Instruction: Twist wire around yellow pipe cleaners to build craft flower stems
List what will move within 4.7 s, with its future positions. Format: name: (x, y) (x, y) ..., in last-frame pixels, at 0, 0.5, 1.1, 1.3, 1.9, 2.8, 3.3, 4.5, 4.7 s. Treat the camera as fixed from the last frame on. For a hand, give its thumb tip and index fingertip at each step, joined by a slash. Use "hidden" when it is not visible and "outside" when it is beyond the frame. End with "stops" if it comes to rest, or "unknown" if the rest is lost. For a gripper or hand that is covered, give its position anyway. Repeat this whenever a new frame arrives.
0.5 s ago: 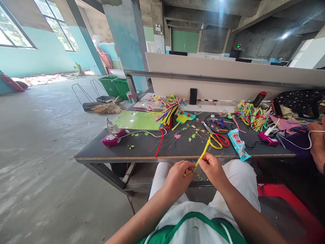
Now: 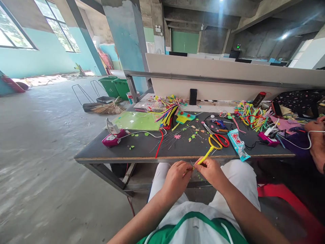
left hand: (191, 170)/(193, 172) (192, 171)/(192, 175) (191, 173)/(195, 173) (195, 173)/(195, 177) (194, 172)/(194, 177) (191, 172)/(193, 168) (197, 172)/(195, 177) (190, 169)/(188, 167) (190, 174)/(192, 171)

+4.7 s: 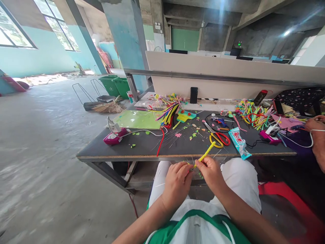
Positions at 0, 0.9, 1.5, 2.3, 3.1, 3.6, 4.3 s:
left hand: (192, 172)/(194, 169) (191, 173)/(195, 172) (194, 169)/(193, 174) (192, 172)/(195, 167) (194, 177)/(196, 169) (195, 174)/(193, 179) (194, 171)/(194, 177)

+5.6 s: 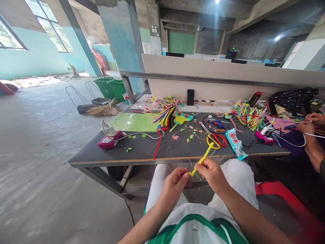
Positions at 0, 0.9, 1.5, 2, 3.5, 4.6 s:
yellow pipe cleaner stem with thin wires: (202, 159) (200, 159) (196, 163) (194, 154) (198, 151) (191, 148)
left hand: (190, 174)/(191, 177) (186, 172)/(187, 173) (199, 145)/(194, 142) (200, 133)/(201, 139) (200, 130)/(199, 135) (201, 153)/(201, 156)
right hand: (196, 164)/(198, 172) (196, 167)/(196, 171) (194, 171)/(195, 176) (222, 155)/(223, 147) (198, 160)/(194, 167) (194, 163)/(190, 158)

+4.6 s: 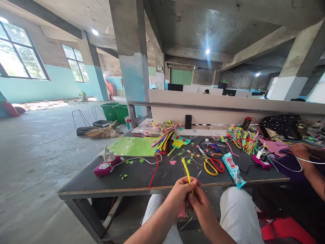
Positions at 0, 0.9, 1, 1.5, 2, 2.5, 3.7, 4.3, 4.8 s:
yellow pipe cleaner stem with thin wires: (188, 174) (184, 180) (185, 183) (185, 191) (188, 187) stops
left hand: (197, 180)/(197, 184) (167, 183)/(181, 163) (164, 181)/(176, 164) (188, 173)/(191, 173) (193, 167)/(193, 169) (194, 164)/(193, 167) (201, 163)/(198, 167) stops
right hand: (190, 192)/(187, 186) (203, 166)/(197, 166) (203, 168)/(197, 168) (198, 169)/(193, 171) (201, 168)/(196, 167) (202, 170)/(198, 170) (201, 175)/(198, 175) (200, 183)/(198, 184) (205, 177)/(202, 182)

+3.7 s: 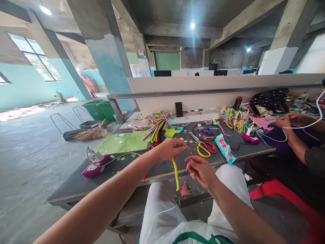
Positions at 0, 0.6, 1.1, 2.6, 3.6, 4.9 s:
right hand: (189, 160)/(187, 161) (188, 168)/(188, 169) (194, 161)/(191, 167) (188, 168)/(189, 170) (185, 180)/(186, 175) (191, 166)/(189, 167)

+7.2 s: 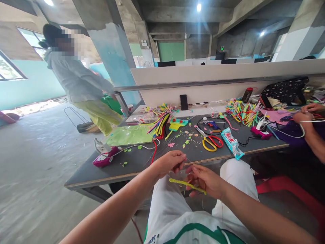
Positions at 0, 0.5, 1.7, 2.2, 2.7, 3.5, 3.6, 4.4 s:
yellow pipe cleaner stem with thin wires: (187, 184) (189, 182) (193, 177) (194, 166) (188, 161) (190, 143) stops
left hand: (188, 156)/(185, 162) (190, 161)/(187, 163) (177, 174)/(183, 158) (180, 154)/(186, 155) (187, 142)/(185, 149) (194, 151)/(196, 149) (195, 156)/(197, 153) (195, 153)/(197, 152)
right hand: (194, 167)/(188, 172) (191, 166)/(191, 168) (200, 163)/(198, 164) (202, 155)/(199, 152) (202, 152)/(201, 147) (198, 147)/(201, 147) (197, 149)/(200, 148) (200, 145)/(200, 149)

